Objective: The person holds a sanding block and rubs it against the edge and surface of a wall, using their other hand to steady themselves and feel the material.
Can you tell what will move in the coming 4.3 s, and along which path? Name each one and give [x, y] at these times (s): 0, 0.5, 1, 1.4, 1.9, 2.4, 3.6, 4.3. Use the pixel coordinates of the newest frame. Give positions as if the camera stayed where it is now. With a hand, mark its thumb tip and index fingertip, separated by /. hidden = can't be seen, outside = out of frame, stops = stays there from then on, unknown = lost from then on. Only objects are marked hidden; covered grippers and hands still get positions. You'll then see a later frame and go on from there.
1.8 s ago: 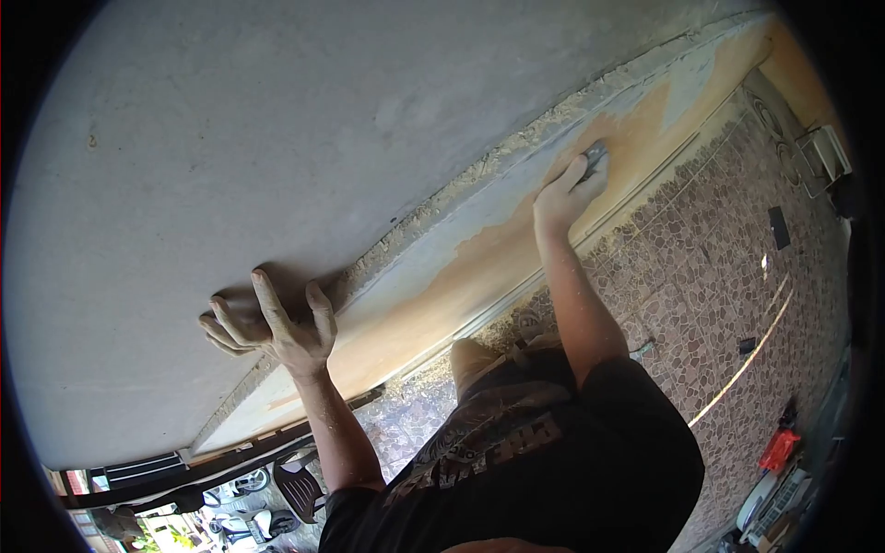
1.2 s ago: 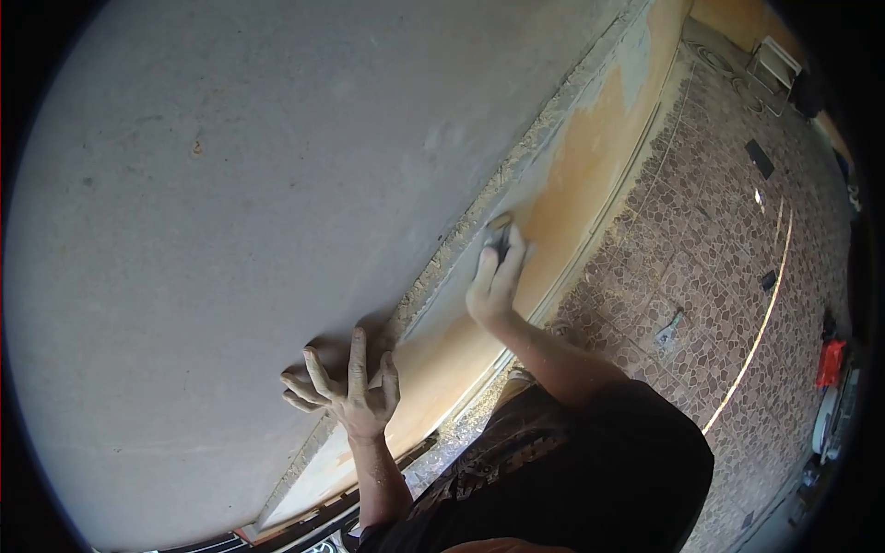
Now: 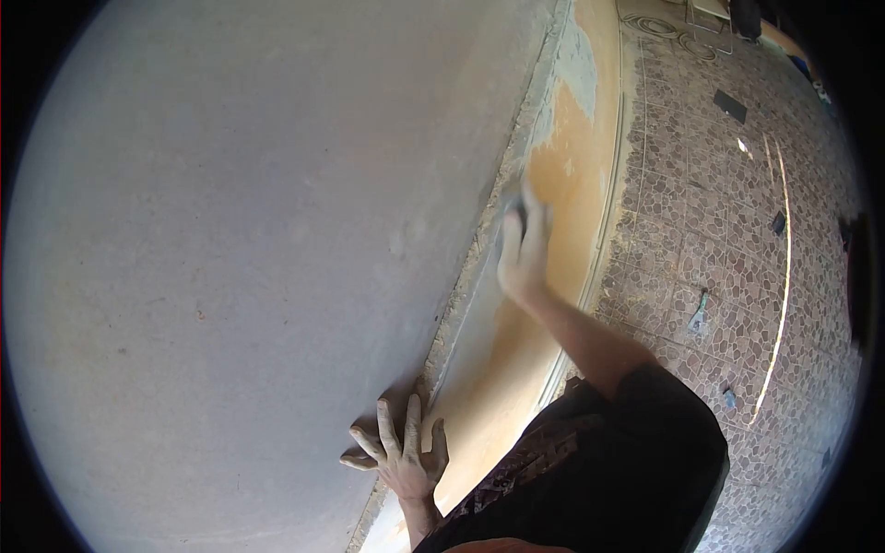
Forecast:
gray sanding block: [514, 210] [527, 189] [517, 206] [492, 290] [500, 269] [534, 229] [543, 222] [534, 257]
left hand: [436, 422]/[412, 399] [432, 419]/[411, 398] [428, 419]/[407, 398] [431, 403]/[401, 382] [433, 396]/[400, 378] [439, 391]/[411, 369] stops
right hand: [509, 217]/[524, 184] [524, 190]/[535, 169] [513, 213]/[525, 188] [483, 298]/[496, 260] [490, 285]/[507, 249] [529, 225]/[538, 210] [549, 206]/[544, 190] [524, 260]/[549, 234]

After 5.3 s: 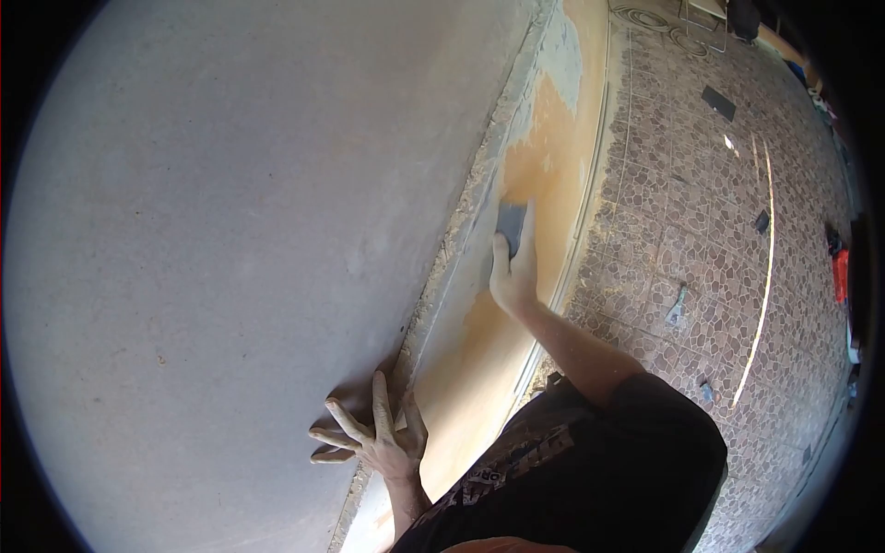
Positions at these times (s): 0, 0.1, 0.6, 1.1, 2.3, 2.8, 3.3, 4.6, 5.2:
gray sanding block: [510, 229] [516, 193] [509, 207] [509, 205] [501, 261] [498, 291] [496, 299] [499, 225] [501, 269]
left hand: [403, 398]/[377, 379] [400, 396]/[374, 378] [422, 388]/[396, 363] [455, 361]/[441, 316] [441, 347]/[421, 310] [440, 347]/[424, 314] stops
right hand: [501, 236]/[531, 201] [507, 206]/[538, 174] [503, 211]/[533, 174] [502, 205]/[526, 171] [493, 280]/[516, 240] [490, 307]/[511, 267] [490, 308]/[510, 266] [490, 244]/[516, 201] [493, 278]/[517, 239]

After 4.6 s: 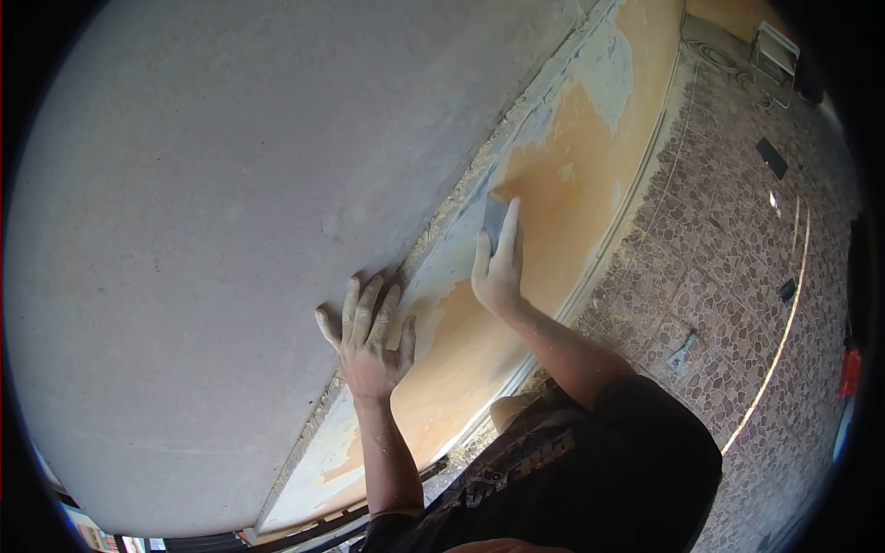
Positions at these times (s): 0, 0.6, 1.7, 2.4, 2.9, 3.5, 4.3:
gray sanding block: [495, 220] [492, 263] [519, 165] [495, 271] [496, 297] [497, 334] [464, 339]
left hand: [405, 318]/[396, 289] [405, 321]/[396, 291] [398, 316]/[389, 288] [395, 315]/[389, 290] [457, 329]/[436, 295] [499, 345]/[448, 274] [448, 338]/[450, 326]
right hand: [482, 236]/[517, 200] [483, 271]/[515, 238] [504, 161]/[541, 149] [485, 277]/[518, 245] [490, 292]/[485, 244] [508, 316]/[469, 293] [480, 319]/[463, 316]

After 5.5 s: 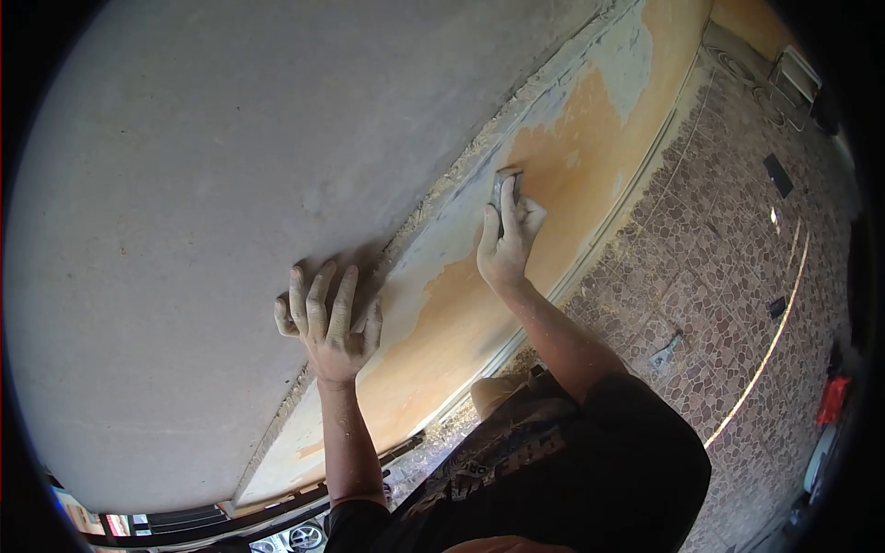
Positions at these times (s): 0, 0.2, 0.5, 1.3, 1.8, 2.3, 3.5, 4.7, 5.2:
gray sanding block: [506, 198] [495, 223] [497, 224] [500, 208] [500, 235] [502, 208] [465, 256] [542, 172] [547, 140]
left hand: [370, 297]/[352, 270] [371, 294]/[353, 267] [371, 296]/[353, 270] [371, 299]/[356, 273] [375, 295]/[360, 270] [373, 298]/[358, 274] [369, 298]/[356, 274] [340, 330]/[319, 304] [347, 342]/[328, 312]
right hand: [489, 210]/[507, 179] [478, 239]/[494, 209] [486, 237]/[500, 207] [481, 224]/[501, 192] [483, 244]/[498, 216] [485, 220]/[502, 188] [459, 268]/[470, 243] [534, 168]/[550, 153] [537, 135]/[556, 121]

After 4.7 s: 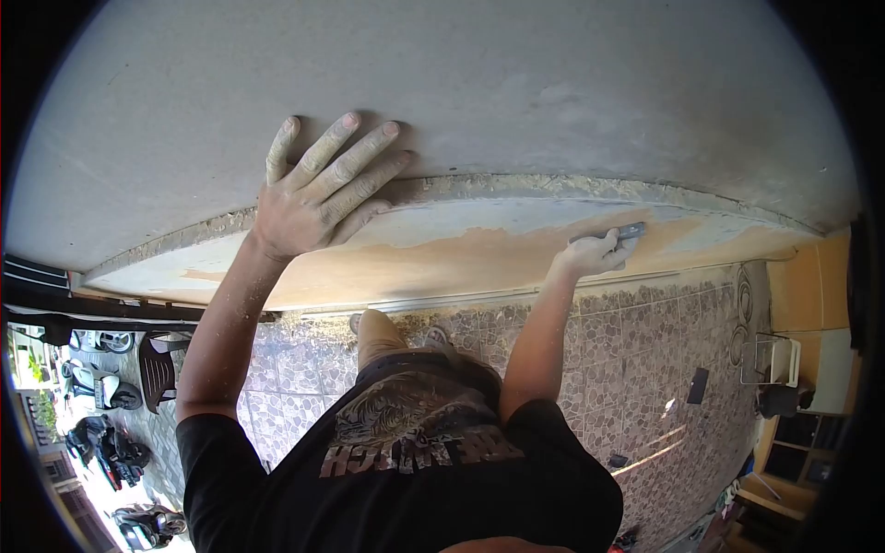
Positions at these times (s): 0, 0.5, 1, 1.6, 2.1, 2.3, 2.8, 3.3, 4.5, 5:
gray sanding block: [608, 236] [640, 228] [638, 226] [592, 226] [591, 224] [501, 236] [501, 242] [571, 235] [483, 248] [534, 227]
left hand: [383, 201]/[395, 160] [372, 217]/[388, 173] [372, 225]/[386, 178] [372, 214]/[384, 178] [368, 210]/[378, 171] [364, 210]/[373, 172] [363, 211]/[369, 176] [367, 211]/[370, 178] [363, 206]/[364, 176] [360, 205]/[363, 177]
right hand: [610, 231]/[623, 231] [643, 221]/[655, 225] [640, 221]/[655, 226] [586, 217]/[607, 220] [583, 215]/[606, 219] [479, 228]/[518, 228] [485, 235]/[521, 237] [582, 226]/[591, 230] [478, 245]/[510, 241] [518, 220]/[557, 221]

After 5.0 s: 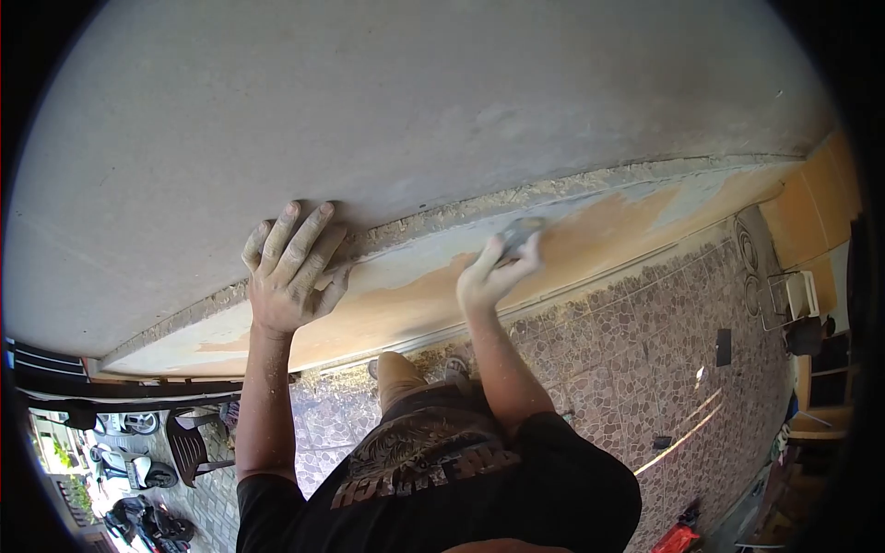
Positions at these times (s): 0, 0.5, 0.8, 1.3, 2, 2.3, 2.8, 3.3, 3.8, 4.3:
gray sanding block: [513, 239] [555, 219] [447, 268] [467, 268] [575, 224] [551, 231] [591, 213] [617, 202] [618, 206] [625, 202]
left hand: [346, 257]/[341, 231] [344, 258]/[339, 231] [342, 256]/[337, 228] [339, 256]/[333, 227] [344, 254]/[338, 229] [341, 254]/[336, 232] [340, 253]/[334, 231] [338, 252]/[335, 231] [339, 252]/[332, 226] [324, 257]/[315, 234]
right hand: [497, 237]/[533, 228] [527, 222]/[557, 215] [445, 266]/[469, 254] [453, 264]/[484, 253] [560, 218]/[586, 219] [536, 229]/[567, 222] [574, 214]/[593, 211] [602, 201]/[615, 203] [614, 199]/[624, 205] [626, 196]/[626, 201]

